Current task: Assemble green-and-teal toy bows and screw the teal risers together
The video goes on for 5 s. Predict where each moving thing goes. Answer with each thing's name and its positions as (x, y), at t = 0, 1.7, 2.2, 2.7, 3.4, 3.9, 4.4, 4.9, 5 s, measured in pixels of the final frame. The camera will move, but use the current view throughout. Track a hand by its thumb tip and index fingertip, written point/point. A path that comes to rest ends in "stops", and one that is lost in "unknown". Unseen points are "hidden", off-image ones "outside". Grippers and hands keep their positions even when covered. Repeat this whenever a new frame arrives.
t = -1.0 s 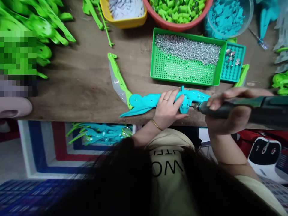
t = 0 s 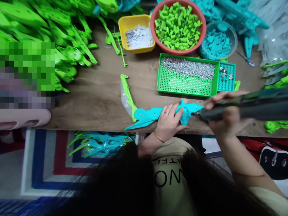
green-and-teal toy bow: (184, 112) (185, 108) (186, 108) stops
dark grey electric screwdriver: hidden hidden (248, 104) (249, 90) (250, 72) (249, 104) (248, 94) (251, 73) (253, 71)
left hand: (188, 127)/(183, 108) (195, 111)/(187, 104) stops

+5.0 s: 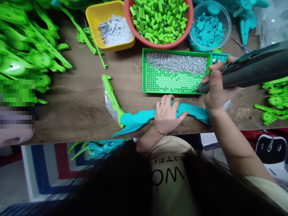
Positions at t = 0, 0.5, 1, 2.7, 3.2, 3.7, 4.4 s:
green-and-teal toy bow: (178, 109) (178, 110) (175, 113) (156, 108) (157, 110) (157, 112) (161, 113)
dark grey electric screwdriver: (248, 69) (256, 117) (259, 109) (258, 113) (255, 66) (260, 68) (267, 133)
left hand: (187, 112)/(179, 103) (187, 112)/(179, 102) (200, 116)/(200, 107) (193, 121)/(193, 108) (190, 129)/(192, 119) (201, 133)/(198, 135) (210, 125)/(207, 134)
right hand: (216, 70)/(232, 60) (238, 114)/(260, 99) (233, 105)/(252, 91) (214, 114)/(220, 100) (219, 66)/(230, 50) (223, 70)/(238, 57) (222, 126)/(246, 115)

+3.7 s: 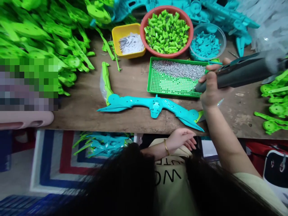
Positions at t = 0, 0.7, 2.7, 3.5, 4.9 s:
dark grey electric screwdriver: (241, 71) (251, 128) (244, 142) (241, 70) (262, 100)
left hand: (197, 133)/(195, 136) (206, 126)/(204, 136) (191, 120)/(192, 128) (184, 120)/(182, 126) (198, 129)/(200, 112)
right hand: (212, 72)/(223, 62) (212, 122)/(232, 112) (214, 136)/(225, 123) (221, 65)/(228, 58) (225, 102)/(237, 93)

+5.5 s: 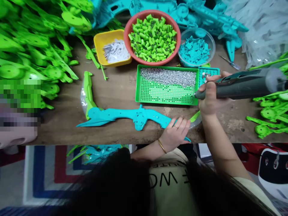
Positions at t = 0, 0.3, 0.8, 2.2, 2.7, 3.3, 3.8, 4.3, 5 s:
green-and-teal toy bow: (140, 118) (140, 118) (139, 118) (128, 144) (135, 128) (164, 107) (185, 134) (197, 152) (169, 119)
dark grey electric screwdriver: hidden hidden outside (241, 122) stops
left hand: (192, 143)/(189, 121) (191, 143)/(189, 121) (190, 145)/(187, 124) (194, 173)/(200, 152) (199, 170)/(201, 147) (52, 122)/outside (104, 138)/(102, 123) (135, 152)/(133, 132) (113, 134)/(102, 124)
right hand: (209, 82)/(219, 72) (213, 83)/(226, 67) (252, 92)/(265, 85) (228, 170)/(216, 134) (204, 153)/(196, 135) (225, 123)/(222, 116) (200, 141)/(201, 129) (140, 154)/(135, 135) (213, 119)/(232, 109)

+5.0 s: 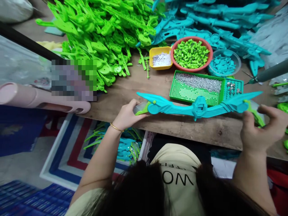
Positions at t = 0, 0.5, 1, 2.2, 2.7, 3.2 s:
green-and-teal toy bow: (199, 108) (192, 110) (197, 126) (206, 122) (205, 124) (221, 130)
left hand: (149, 115)/(141, 107) (140, 110)/(137, 99) (144, 120)/(145, 110) (168, 123)/(166, 113) (106, 109)/(105, 100) (143, 129)/(137, 121)
right hand: (240, 114)/(259, 105) (236, 118)/(247, 110) unknown

